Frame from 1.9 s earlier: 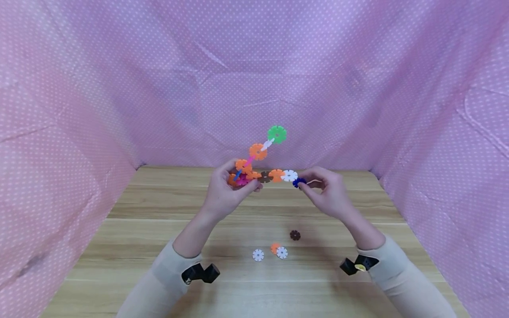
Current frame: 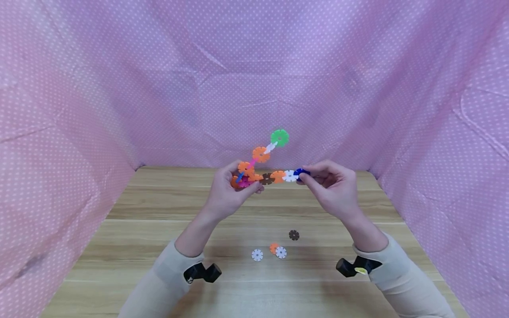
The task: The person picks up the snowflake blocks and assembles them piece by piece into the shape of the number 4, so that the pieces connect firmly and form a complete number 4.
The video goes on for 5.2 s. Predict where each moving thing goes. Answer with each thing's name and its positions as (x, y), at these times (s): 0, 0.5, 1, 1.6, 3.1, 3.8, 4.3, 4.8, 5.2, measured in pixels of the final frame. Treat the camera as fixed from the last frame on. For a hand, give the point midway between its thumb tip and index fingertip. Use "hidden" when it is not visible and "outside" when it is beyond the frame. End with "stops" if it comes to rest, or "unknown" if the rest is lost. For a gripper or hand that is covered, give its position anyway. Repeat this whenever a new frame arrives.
multicolored snowflake block assembly: (258, 169) (260, 171) (260, 178) (262, 183) (233, 178) (236, 177) stops
dark blue snowflake block: (301, 175) (304, 172) (301, 174) (296, 168) (252, 144) (255, 143) (256, 142) (260, 143) (263, 144)
brown snowflake block: (293, 235) (293, 235) (293, 235) (293, 235) (292, 235) (293, 200) (285, 172) (276, 168) (271, 168)
left hand: (257, 180) (259, 181) (266, 191) (272, 188) (242, 169) (244, 167) (246, 166) stops
right hand: (302, 175) (303, 171) (302, 173) (295, 169) (288, 239) (292, 203) (287, 176) (278, 172) (273, 170)

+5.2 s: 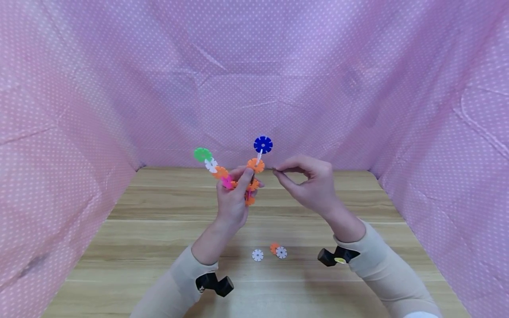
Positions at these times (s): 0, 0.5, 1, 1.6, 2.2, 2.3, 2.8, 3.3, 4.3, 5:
white snowflake block: (282, 253) (282, 253) (282, 253) (282, 253) (282, 253) (282, 253) (282, 253) (282, 253) (282, 249) (296, 203)
left hand: (250, 169) (252, 170) (253, 171) (257, 172) (260, 174) (260, 173) (250, 170) (246, 170) (246, 170) (250, 172)
right hand: (274, 171) (271, 172) (271, 174) (272, 177) (273, 178) (272, 177) (278, 186) (278, 235) (279, 251) (292, 202)

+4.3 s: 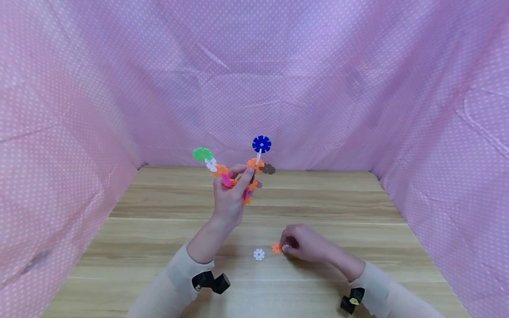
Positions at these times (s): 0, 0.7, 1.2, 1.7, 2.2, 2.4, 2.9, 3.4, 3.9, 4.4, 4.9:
multicolored snowflake block assembly: (239, 178) (243, 180) (245, 180) (246, 181) (248, 181) (248, 181) (253, 183) (257, 179) (267, 169) (264, 169) (263, 172)
dark blue snowflake block: (262, 144) (266, 145) (268, 146) (269, 147) (273, 148) (273, 150) (278, 156) (294, 159) (313, 165) (309, 172) (308, 180)
brown snowflake block: (268, 169) (272, 171) (275, 171) (275, 171) (278, 174) (278, 174) (282, 178) (284, 180) (291, 180) (286, 185) (283, 189)
white snowflake block: (285, 249) (301, 203) (306, 185) (300, 179) (294, 179) (295, 180) (296, 185) (295, 187) (296, 190) (290, 195) (288, 201)
left hand: (250, 169) (254, 171) (257, 171) (256, 173) (260, 173) (261, 174) (265, 179) (268, 177) (258, 173) (275, 175) (276, 176)
right hand: (281, 251) (295, 202) (300, 182) (295, 177) (288, 176) (288, 177) (291, 181) (291, 185) (294, 190) (286, 194) (281, 197)

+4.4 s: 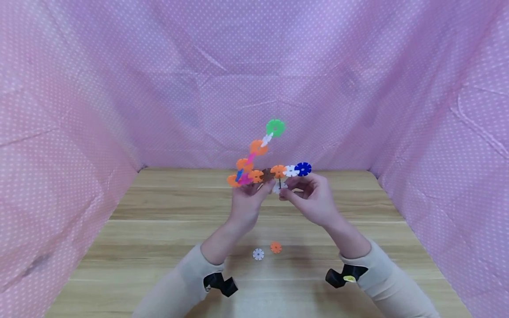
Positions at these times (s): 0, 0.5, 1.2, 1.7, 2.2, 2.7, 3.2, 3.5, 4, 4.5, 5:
multicolored snowflake block assembly: (258, 167) (258, 169) (252, 167) (251, 163) (251, 160) (250, 162) (251, 169) (255, 171) (256, 171) stops
dark blue snowflake block: (303, 169) (302, 176) (294, 176) (291, 176) (289, 175) (290, 176) (293, 184) (297, 187) (298, 187) (294, 186) (293, 185)
brown snowflake block: (280, 182) (277, 186) (270, 185) (266, 183) (264, 181) (265, 182) (267, 190) (270, 193) (272, 193) (268, 191) (269, 189)
white snowflake block: (279, 188) (276, 193) (269, 192) (266, 189) (263, 187) (264, 188) (266, 197) (269, 199) (271, 201) (267, 199) (268, 196)
orange snowflake block: (276, 247) (276, 247) (276, 247) (277, 247) (287, 213) (300, 181) (299, 169) (297, 167) (284, 169) (270, 167) (268, 164)
left hand: (269, 173) (270, 174) (265, 176) (264, 176) (263, 173) (263, 173) (264, 180) (268, 184) (269, 182) (266, 179) (267, 177)
right hand: (281, 191) (276, 194) (276, 242) (274, 252) (286, 219) (300, 183) (300, 168) (299, 165) (286, 169) (277, 169) (275, 169)

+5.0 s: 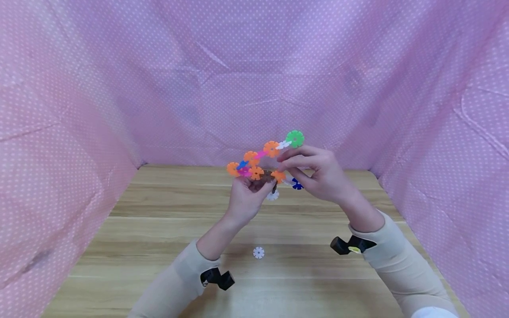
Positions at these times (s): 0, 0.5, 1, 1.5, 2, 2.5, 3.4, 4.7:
multicolored snowflake block assembly: (261, 166) (260, 166) (252, 165) (250, 162) (249, 162) (249, 162) (252, 163) (256, 163)
dark blue snowflake block: (297, 184) (296, 185) (293, 177) (291, 172) (291, 172) (291, 172) (292, 174) (298, 174)
brown snowflake block: (274, 187) (273, 187) (268, 184) (267, 181) (266, 181) (266, 181) (267, 181) (272, 182)
orange snowflake block: (280, 167) (278, 168) (274, 164) (271, 159) (271, 159) (271, 159) (273, 160) (278, 160)
white snowflake block: (258, 253) (258, 253) (258, 253) (258, 253) (258, 253) (258, 253) (261, 251) (299, 204)
left hand: (272, 176) (271, 179) (265, 171) (262, 172) (261, 170) (261, 171) (264, 170) (268, 172)
right hand: (281, 169) (280, 172) (297, 166) (283, 193) (263, 225) (255, 238) (257, 253) (293, 204)

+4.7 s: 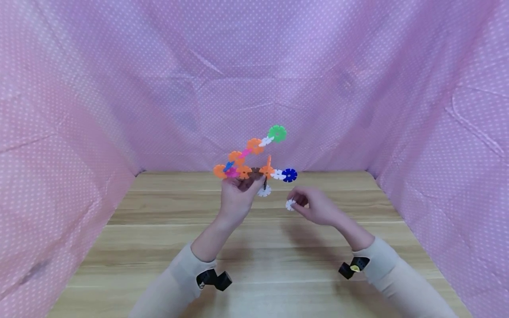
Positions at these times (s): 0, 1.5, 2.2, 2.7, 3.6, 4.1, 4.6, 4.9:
orange snowflake block: (270, 163) (271, 164) (273, 166) (275, 167) (278, 169) (275, 167) (267, 161) (266, 159)
white snowflake block: (291, 205) (283, 153) (277, 155) (277, 156) (280, 159) (277, 158) (268, 150) (266, 149)
right hand: (288, 206) (284, 152) (280, 154) (278, 154) (278, 156) (278, 157) (277, 165) (280, 176)

